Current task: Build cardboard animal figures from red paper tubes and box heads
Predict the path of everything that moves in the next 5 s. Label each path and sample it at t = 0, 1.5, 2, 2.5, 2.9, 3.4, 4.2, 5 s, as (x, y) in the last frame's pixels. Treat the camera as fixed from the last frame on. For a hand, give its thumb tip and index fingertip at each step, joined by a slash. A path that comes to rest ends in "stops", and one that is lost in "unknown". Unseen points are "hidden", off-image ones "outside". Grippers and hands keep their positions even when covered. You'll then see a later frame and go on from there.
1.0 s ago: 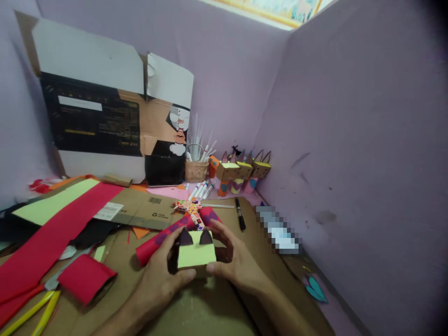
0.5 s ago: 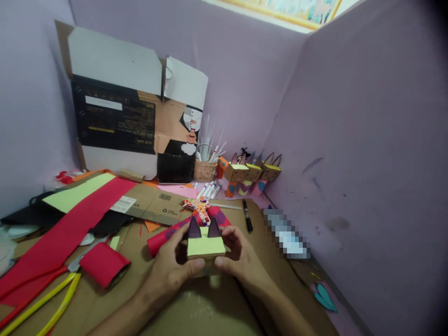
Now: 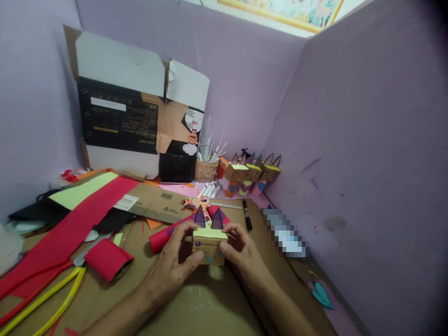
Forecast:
cardboard box head with yellow top and purple ears: (209, 245) (229, 216) (250, 200) (254, 195) (231, 207) (189, 219) (177, 221) (177, 222)
short red tube with purple heart: (221, 216) (221, 216) (221, 216) (221, 216) (221, 216) (221, 216) (229, 225) (209, 254)
long red tube with purple dots: (168, 236) (183, 228) (193, 230) (156, 207) (147, 215) stops
left hand: (203, 250)/(199, 229) (168, 240)/(172, 228) (194, 242)/(191, 221) (152, 215)/(151, 206) (203, 218)/(204, 211) (181, 216)/(186, 210) (171, 229)/(159, 208) (196, 271)/(206, 235)
right hand: (221, 244)/(225, 235) (241, 224)/(243, 214) (267, 212)/(264, 199) (270, 204)/(265, 199) (239, 222)/(250, 199) (225, 223)/(227, 201) (227, 225)/(227, 211) (202, 272)/(205, 242)

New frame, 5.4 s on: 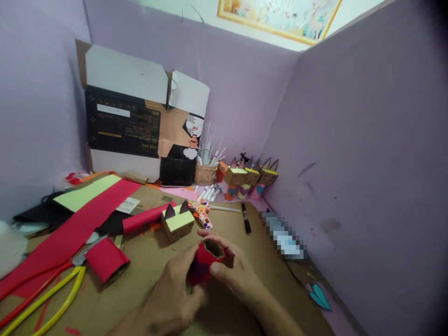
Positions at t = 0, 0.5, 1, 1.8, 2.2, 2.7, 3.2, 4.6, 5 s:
short red tube with purple heart: (204, 262) (202, 275) (199, 264) (197, 253) (206, 266) (199, 260) (203, 265) (184, 243) (184, 244)
colorful patterned hot glue gun: (201, 211) (201, 211) (201, 209) (231, 207) (229, 216) (223, 219) (227, 217) (232, 249) (230, 250)
left hand: (206, 279)/(215, 242) (193, 270)/(214, 275) (192, 259)/(208, 268) (194, 245)/(204, 254) (203, 267)/(213, 254) (200, 273)/(201, 242) (214, 289)/(215, 270) (191, 246)/(195, 235) (190, 247)/(195, 235)
right hand: (214, 269)/(203, 241) (225, 242)/(204, 232) (200, 205)/(200, 210) (221, 237)/(219, 223) (222, 258)/(214, 231) (204, 268)/(205, 231) (212, 261)/(206, 238) (228, 271)/(222, 262) (226, 271)/(222, 267)

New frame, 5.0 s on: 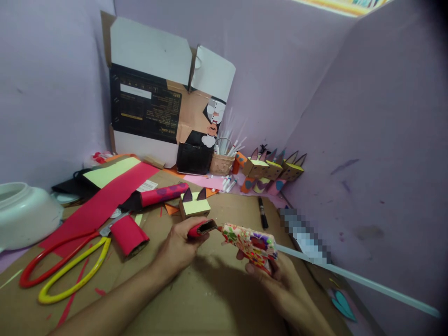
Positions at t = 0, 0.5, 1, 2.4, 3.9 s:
colorful patterned hot glue gun: (251, 243) (250, 244) (250, 244) (248, 247) (243, 256)
right hand: (245, 262)/(239, 258) (244, 263)/(239, 260) (244, 265)/(241, 262) (242, 268)/(240, 264) (239, 273)/(233, 267)

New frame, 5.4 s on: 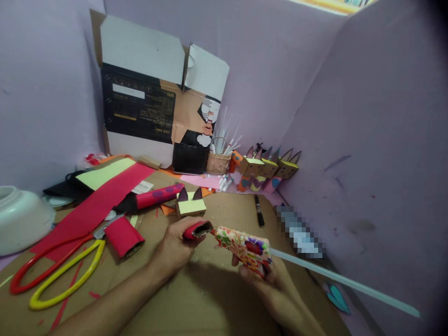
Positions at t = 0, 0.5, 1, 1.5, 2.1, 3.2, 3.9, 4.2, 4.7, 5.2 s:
short red tube with purple heart: (197, 231) (197, 231) (195, 230) (199, 234) (201, 237) stops
colorful patterned hot glue gun: (244, 245) (243, 247) (245, 245) (248, 242) (246, 245) (242, 250) (241, 255) (241, 256) (243, 247) (239, 254)
left hand: (203, 234)/(208, 224) (203, 233)/(209, 224) (203, 232)/(207, 223) (203, 237)/(209, 226) (198, 240)/(211, 230) (197, 242)/(210, 230) (196, 243)/(211, 230) (197, 241)/(211, 229) (202, 237)/(207, 227) (195, 242)/(208, 229)
right hand: (239, 265)/(234, 265) (237, 268)/(233, 264) (240, 264)/(237, 262) (243, 262)/(241, 263) (241, 263)/(237, 259) (238, 267)/(232, 259) (237, 270)/(232, 259) (239, 271)/(233, 264) (239, 268)/(226, 255) (236, 271)/(227, 262)

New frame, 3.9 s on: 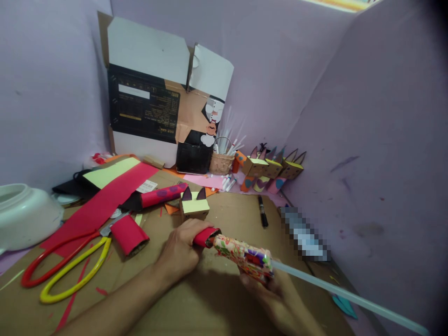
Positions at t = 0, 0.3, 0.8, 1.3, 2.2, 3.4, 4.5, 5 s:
short red tube with purple heart: (206, 237) (206, 237) (203, 234) (206, 235) (206, 236) (205, 235) (201, 232) (211, 266)
colorful patterned hot glue gun: (245, 256) (245, 257) (248, 248) (243, 254) (246, 253) (249, 247) (225, 199) (225, 201)
left hand: (199, 242)/(215, 230) (201, 241)/(215, 229) (206, 236)/(211, 227) (199, 241)/(212, 228) (199, 240)/(211, 229) (198, 239)/(210, 228) (213, 243)/(211, 229) (219, 295)/(229, 260)
right hand: (241, 271)/(236, 259) (243, 272)/(237, 265) (243, 268)/(230, 255) (240, 272)/(230, 262) (241, 269)/(236, 266) (243, 262)/(240, 264) (222, 205)/(224, 204) (223, 309)/(207, 219)

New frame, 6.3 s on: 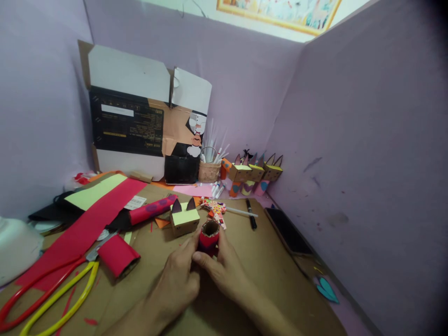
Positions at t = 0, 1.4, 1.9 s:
cardboard box head with yellow top and purple ears: (185, 219) (199, 184) (207, 203)
left hand: (197, 262)/(213, 228) (201, 187)/(197, 177) (207, 210)/(201, 187)
right hand: (195, 254)/(201, 226) (208, 241)/(207, 235) (203, 252)/(199, 240)

